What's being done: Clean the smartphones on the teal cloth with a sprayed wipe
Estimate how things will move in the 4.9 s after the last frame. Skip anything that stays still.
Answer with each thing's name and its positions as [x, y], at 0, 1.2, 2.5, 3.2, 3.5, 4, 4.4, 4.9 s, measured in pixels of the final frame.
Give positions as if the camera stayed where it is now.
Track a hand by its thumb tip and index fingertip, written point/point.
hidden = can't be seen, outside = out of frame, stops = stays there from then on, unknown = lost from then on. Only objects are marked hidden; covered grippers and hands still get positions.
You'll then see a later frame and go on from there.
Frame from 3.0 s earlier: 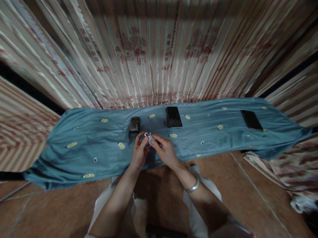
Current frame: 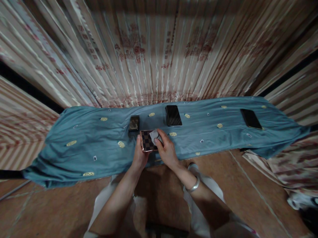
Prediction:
small grey wipe: [156, 137] [147, 145] [149, 145] [153, 143] [155, 143] [158, 139] [154, 143] [156, 145]
left hand: [140, 135]/[149, 133] [140, 135]/[148, 137] [140, 138]/[146, 137] [140, 136]/[148, 138] [142, 137]/[150, 140] [141, 137]/[149, 134] [140, 136]/[148, 138] [141, 136]/[149, 137]
right hand: [156, 139]/[155, 129] [151, 152]/[145, 140] [153, 147]/[148, 137] [155, 146]/[150, 136] [157, 146]/[152, 137] [160, 139]/[155, 133] [155, 145]/[151, 137] [157, 145]/[152, 139]

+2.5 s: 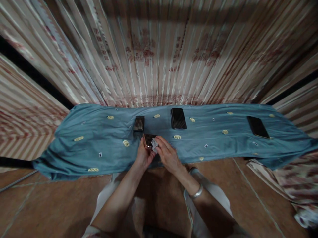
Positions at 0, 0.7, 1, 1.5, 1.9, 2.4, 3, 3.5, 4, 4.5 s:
rose-gold flip phone with checkered back: [149, 141] [151, 141] [152, 142] [153, 141] [151, 141] [152, 141] [157, 142] [165, 142] [170, 151] [168, 149]
small grey wipe: [155, 145] [158, 144] [160, 144] [164, 141] [159, 144] [161, 146] [167, 140] [179, 132] [179, 132] [180, 129]
left hand: [145, 138]/[152, 137] [146, 136]/[153, 138] [147, 137]/[155, 141] [146, 137]/[155, 135] [146, 136]/[154, 138] [146, 136]/[155, 138] [150, 136]/[160, 138] [159, 142]/[167, 144] [165, 147]/[175, 150] [162, 146]/[174, 149]
right hand: [158, 148]/[154, 137] [160, 147]/[156, 137] [162, 147]/[158, 138] [165, 140]/[161, 134] [160, 146]/[156, 137] [162, 146]/[157, 140] [170, 140]/[165, 135] [182, 130]/[177, 128] [180, 129]/[175, 130] [183, 128]/[176, 125]

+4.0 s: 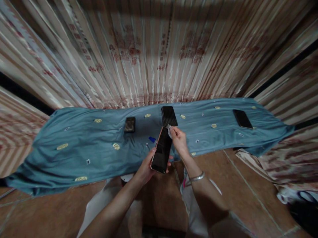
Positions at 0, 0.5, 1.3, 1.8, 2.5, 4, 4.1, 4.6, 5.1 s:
rose-gold flip phone with checkered back: [162, 150] [160, 149] [156, 150] [148, 141] [157, 152] [147, 150] [148, 150] [140, 138] [131, 139]
small grey wipe: [170, 131] [170, 128] [156, 133] [145, 146] [154, 133] [145, 133] [146, 132] [135, 148] [136, 148]
left hand: [156, 147]/[167, 149] [153, 146]/[165, 148] [151, 144]/[161, 146] [139, 141]/[149, 141] [153, 147]/[160, 152] [146, 145]/[151, 144] [146, 146]/[153, 146] [128, 141]/[139, 140] [126, 137]/[139, 140]
right hand: [170, 127]/[166, 129] [173, 126]/[166, 124] [161, 139]/[153, 131] [149, 153]/[139, 143] [159, 136]/[152, 128] [150, 140]/[144, 127] [151, 139]/[144, 127] [140, 158]/[129, 146] [142, 158]/[130, 147]

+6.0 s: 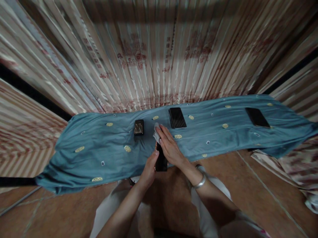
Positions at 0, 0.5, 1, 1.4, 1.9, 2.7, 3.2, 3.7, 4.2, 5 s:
rose-gold flip phone with checkered back: [161, 153] [164, 151] [164, 150] [161, 147] [155, 142] [146, 138] [148, 137] [147, 137] [155, 140] [158, 143]
small grey wipe: [157, 134] [167, 131] [173, 129] [170, 132] [162, 139] [157, 160] [160, 160] [157, 164] [152, 152] [154, 147]
left hand: [159, 151]/[163, 148] [160, 151]/[168, 153] [160, 151]/[169, 153] [157, 148]/[166, 149] [149, 144]/[154, 142] [141, 138]/[150, 136] [151, 140]/[150, 134] [147, 138]/[150, 136] [145, 140]/[157, 142] [145, 143]/[159, 142]
right hand: [161, 140]/[156, 127] [168, 131]/[164, 127] [171, 128]/[171, 128] [169, 131]/[169, 131] [160, 137]/[159, 140] [157, 151]/[155, 154] [157, 151]/[156, 152] [156, 154]/[159, 165] [158, 156]/[151, 144] [161, 157]/[149, 148]

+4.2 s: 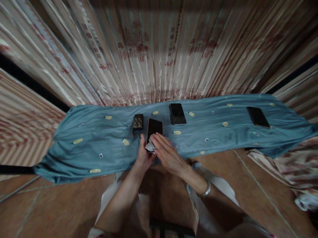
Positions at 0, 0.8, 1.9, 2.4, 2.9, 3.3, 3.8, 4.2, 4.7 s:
rose-gold flip phone with checkered back: [154, 135] [157, 138] [164, 151] [163, 146] [164, 149] [165, 151] [166, 148] [165, 143] [158, 138]
small grey wipe: [150, 147] [152, 142] [161, 138] [157, 142] [153, 146] [163, 136] [171, 128] [173, 127] [163, 136]
left hand: [144, 135]/[155, 137] [144, 137]/[158, 137] [160, 142]/[169, 144] [150, 140]/[165, 142] unknown
right hand: [157, 151]/[150, 139] [159, 151]/[148, 143] [168, 139]/[159, 135] [164, 145]/[154, 142] [157, 154]/[146, 149] [168, 138]/[159, 133] [174, 130]/[168, 122] [174, 129]/[170, 122] [162, 135]/[158, 130]

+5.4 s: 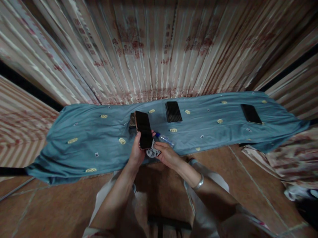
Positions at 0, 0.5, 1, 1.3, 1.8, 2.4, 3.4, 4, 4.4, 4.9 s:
rose-gold flip phone with checkered back: [144, 130] [145, 130] [142, 129] [143, 130] [152, 134] [157, 139] [158, 142] [153, 137] [150, 134] [157, 139]
small grey wipe: [153, 151] [153, 154] [153, 152] [159, 141] [168, 133] [173, 133] [161, 126] [147, 142] [142, 150] [152, 140]
left hand: [141, 131]/[150, 130] [149, 134]/[142, 124] [148, 133]/[140, 125] [149, 134]/[141, 125] [143, 132]/[157, 133] [149, 137]/[163, 137] [151, 139]/[163, 138] unknown
right hand: [152, 145]/[152, 146] [150, 147]/[150, 148] [153, 145]/[151, 141] [160, 136]/[158, 131] [168, 127]/[167, 124] [172, 123]/[170, 121] [165, 132]/[160, 124] [153, 149]/[145, 139] [149, 155]/[141, 149] [159, 143]/[149, 134]

